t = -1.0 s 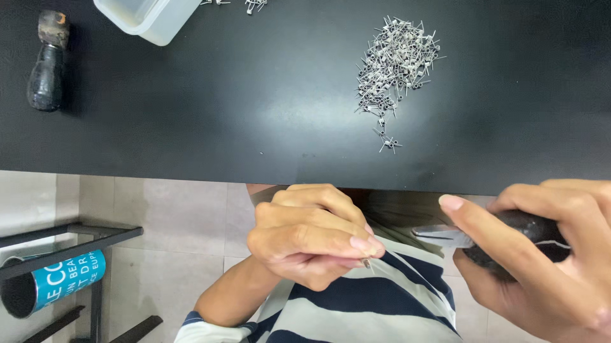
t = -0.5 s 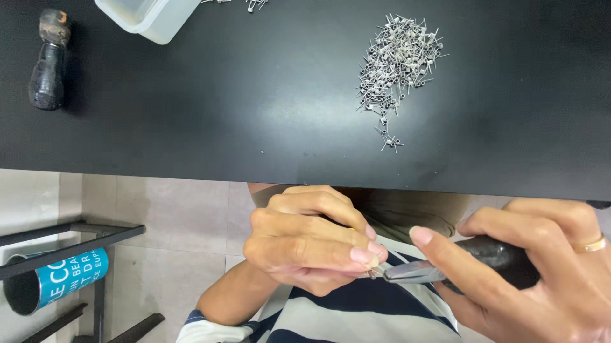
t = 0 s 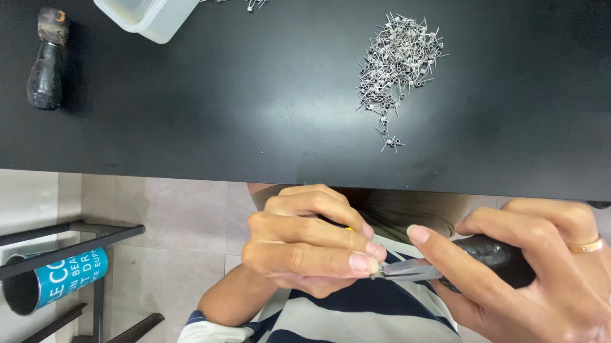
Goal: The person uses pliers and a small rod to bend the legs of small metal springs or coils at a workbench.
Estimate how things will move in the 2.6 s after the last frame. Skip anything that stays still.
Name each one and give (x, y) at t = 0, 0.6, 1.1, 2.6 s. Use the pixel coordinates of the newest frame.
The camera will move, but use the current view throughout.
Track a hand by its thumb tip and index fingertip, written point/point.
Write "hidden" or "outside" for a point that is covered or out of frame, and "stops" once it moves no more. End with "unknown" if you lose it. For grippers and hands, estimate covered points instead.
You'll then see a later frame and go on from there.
left hand: (374, 258)/(367, 261) (374, 269)/(371, 274) (379, 274)/(373, 266) (384, 274)/(375, 265)
right hand: (436, 236)/(414, 233) (431, 267)/(409, 243) (431, 268)/(415, 238) (449, 259)/(420, 235)

